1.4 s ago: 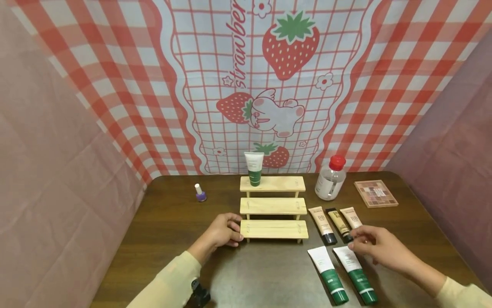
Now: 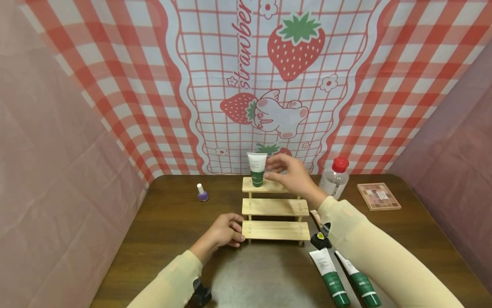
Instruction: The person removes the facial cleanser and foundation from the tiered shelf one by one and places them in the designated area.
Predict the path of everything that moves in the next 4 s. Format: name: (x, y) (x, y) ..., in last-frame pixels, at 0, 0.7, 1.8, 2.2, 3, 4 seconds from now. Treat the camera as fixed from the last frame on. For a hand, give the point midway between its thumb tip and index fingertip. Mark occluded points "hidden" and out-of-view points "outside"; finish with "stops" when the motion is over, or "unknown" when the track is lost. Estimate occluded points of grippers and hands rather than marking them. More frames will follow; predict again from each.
white and green facial cleanser tube: (258, 169) (257, 169) (259, 170) (283, 181) (358, 226) (383, 271)
right hand: (265, 170) (262, 169) (262, 169) (285, 177) (360, 218) (385, 260)

